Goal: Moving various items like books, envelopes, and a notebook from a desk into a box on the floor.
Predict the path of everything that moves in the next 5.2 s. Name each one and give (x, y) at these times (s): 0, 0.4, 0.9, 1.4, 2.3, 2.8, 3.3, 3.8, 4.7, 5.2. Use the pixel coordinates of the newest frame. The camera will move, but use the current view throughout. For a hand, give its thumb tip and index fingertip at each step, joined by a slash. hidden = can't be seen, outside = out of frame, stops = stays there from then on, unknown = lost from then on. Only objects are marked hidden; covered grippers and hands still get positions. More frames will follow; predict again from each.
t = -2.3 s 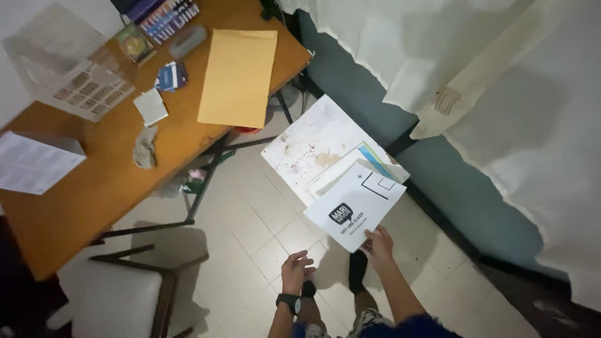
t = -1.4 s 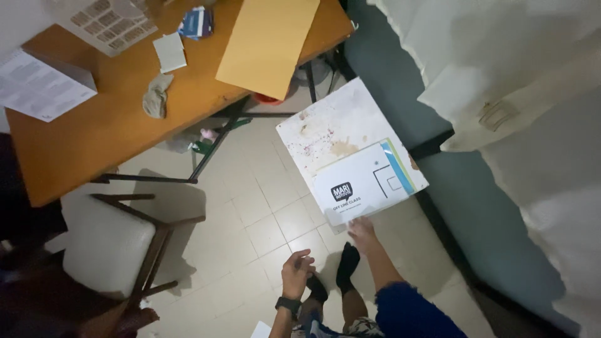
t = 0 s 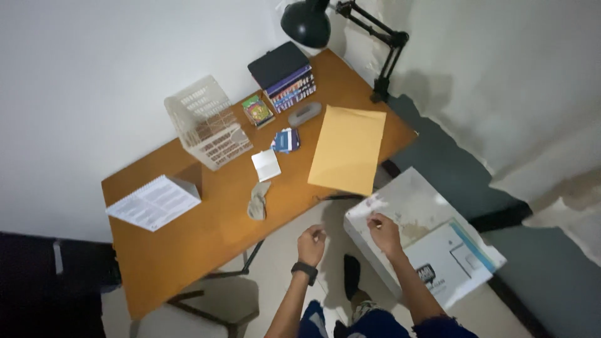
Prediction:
large yellow envelope: (348, 149) (347, 150) (347, 151) (348, 152) (384, 265) (422, 287) (442, 268) (431, 260) (437, 254) (437, 254)
left hand: (323, 232)/(323, 226) (327, 184)/(319, 170) (328, 187)/(323, 175) (309, 176)/(302, 176) (347, 296)/(345, 287) (384, 314)/(380, 305) (408, 319)/(410, 316) (418, 331)/(415, 323) outside/(383, 330) (305, 330)/(305, 321)
right hand: (369, 221)/(369, 218) (364, 176)/(382, 174) (361, 167)/(361, 167) (365, 174)/(369, 166) (401, 315)/(402, 302) (439, 334)/(444, 323) (458, 307)/(460, 297) (440, 296)/(442, 289) (410, 331)/(407, 323) (346, 324)/(336, 314)

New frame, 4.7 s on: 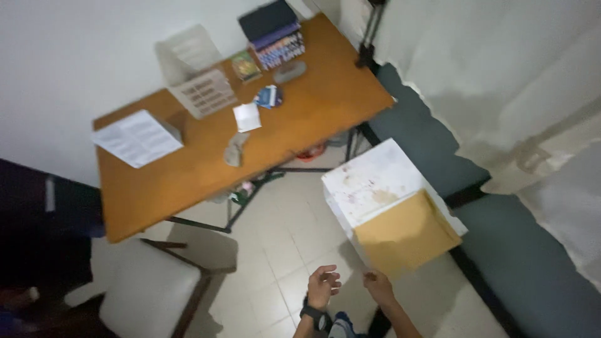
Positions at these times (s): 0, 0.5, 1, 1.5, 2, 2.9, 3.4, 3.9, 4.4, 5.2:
white spiral-bound desk calendar: (138, 138) (138, 138) (138, 138) (138, 138) (138, 138) (143, 137) (159, 122) (270, 142) (312, 185) (362, 174)
left hand: (333, 274)/(335, 267) (257, 251)/(259, 245) (242, 217)/(244, 210) (220, 164)/(222, 162) (157, 155)/(156, 156) (107, 138)/(96, 137) (112, 119)/(113, 121) (217, 117)/(223, 113) (280, 138)/(284, 145) (329, 179)/(331, 173)
right hand: (364, 278)/(363, 272) (295, 248)/(288, 239) (266, 202)/(264, 198) (244, 149)/(244, 147) (191, 132)/(190, 131) (143, 111)/(142, 109) (136, 87)/(136, 86) (276, 99)/(284, 109) (330, 167)/(341, 170) (374, 171)/(378, 172)

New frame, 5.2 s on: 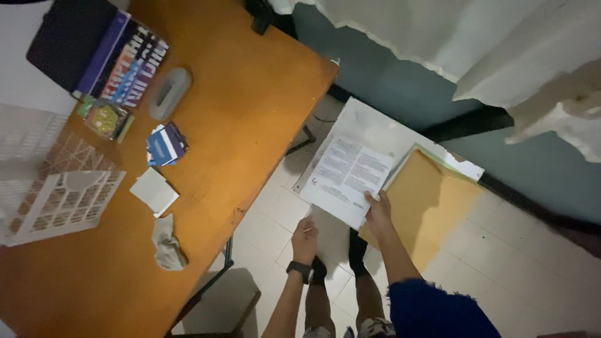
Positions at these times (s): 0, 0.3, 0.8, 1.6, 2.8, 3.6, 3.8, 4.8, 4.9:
black drawing tablet: (68, 39) (68, 39) (68, 39) (68, 39) (68, 39) (68, 39) (68, 39) (75, 51) (75, 52)
left hand: (315, 228)/(313, 217) (324, 226)/(321, 215) (321, 252)/(319, 244) (225, 329)/(228, 315) (52, 125)/(38, 104) (4, 8)/outside (55, 83)/(40, 76) (61, 104)/(73, 107) (69, 106)/(79, 113)
right hand: (365, 192)/(368, 184) (359, 189)/(367, 183) (354, 206)/(355, 198) (270, 297)/(268, 286) (44, 86)/(48, 38) outside outside (92, 31)/(111, 29) (84, 29)/(104, 32)

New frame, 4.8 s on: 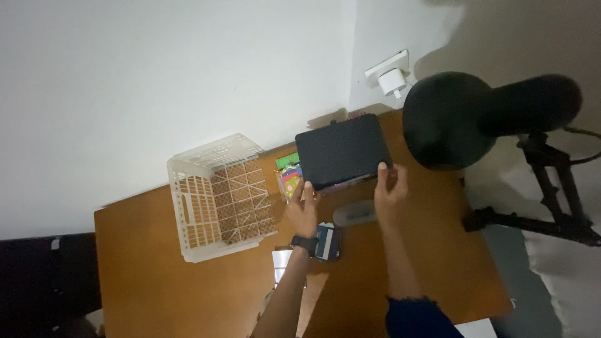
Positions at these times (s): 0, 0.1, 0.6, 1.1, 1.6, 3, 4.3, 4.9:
black drawing tablet: (343, 151) (343, 153) (345, 222) outside outside outside outside outside
left hand: (307, 185)/(303, 179) (308, 186)/(303, 185) (303, 250)/(298, 247) outside outside outside outside (329, 199)/(321, 186)
right hand: (380, 168)/(387, 166) (381, 171)/(385, 172) (386, 250)/(392, 236) outside outside outside outside (375, 192)/(382, 181)

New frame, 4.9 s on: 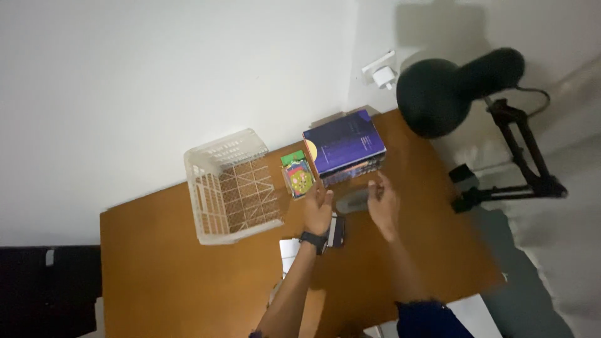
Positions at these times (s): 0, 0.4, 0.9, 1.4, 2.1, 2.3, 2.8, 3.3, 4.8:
purple book: (344, 142) (343, 139) (342, 146) (344, 161) (342, 155) (341, 160) (349, 191) (356, 289) outside
left hand: (330, 193)/(321, 182) (329, 169)/(317, 160) (321, 166)/(317, 167) (316, 179)/(309, 177) (317, 182)/(307, 171) (317, 181)/(311, 173) (326, 211)/(319, 201) (320, 336)/(316, 320) outside
right hand: (370, 183)/(375, 174) (370, 150)/(388, 138) (368, 148)/(377, 146) (374, 169)/(378, 164) (375, 164)/(378, 156) (378, 164)/(379, 155) (390, 200)/(389, 193) (405, 326)/(406, 314) outside

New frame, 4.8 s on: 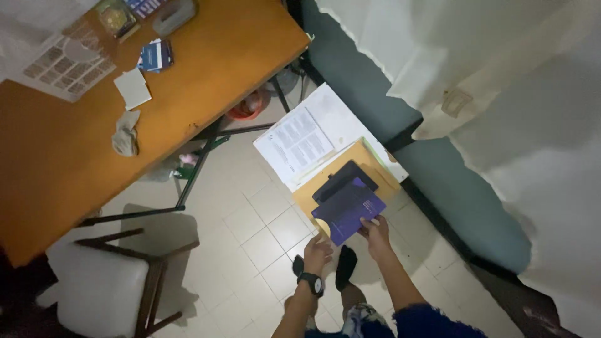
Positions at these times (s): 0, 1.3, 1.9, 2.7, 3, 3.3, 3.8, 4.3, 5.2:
purple book: (348, 211) (350, 193) (354, 186) (354, 186) hidden hidden hidden hidden hidden
white KRIS manual: outside outside outside outside outside outside outside outside (145, 38)
left hand: (326, 243)/(321, 233) (333, 252)/(331, 245) (266, 253)/(266, 244) (115, 178)/(122, 174) (109, 117)/(113, 113) (107, 38)/(109, 36) outside (120, 4)/(116, 8) (101, 59)/(104, 61)
right hand: (362, 217)/(368, 211) (348, 226)/(345, 220) (298, 243)/(296, 241) (182, 169)/(183, 167) (156, 100)/(160, 101) (140, 29)/(144, 31) outside outside (141, 22)/(151, 26)

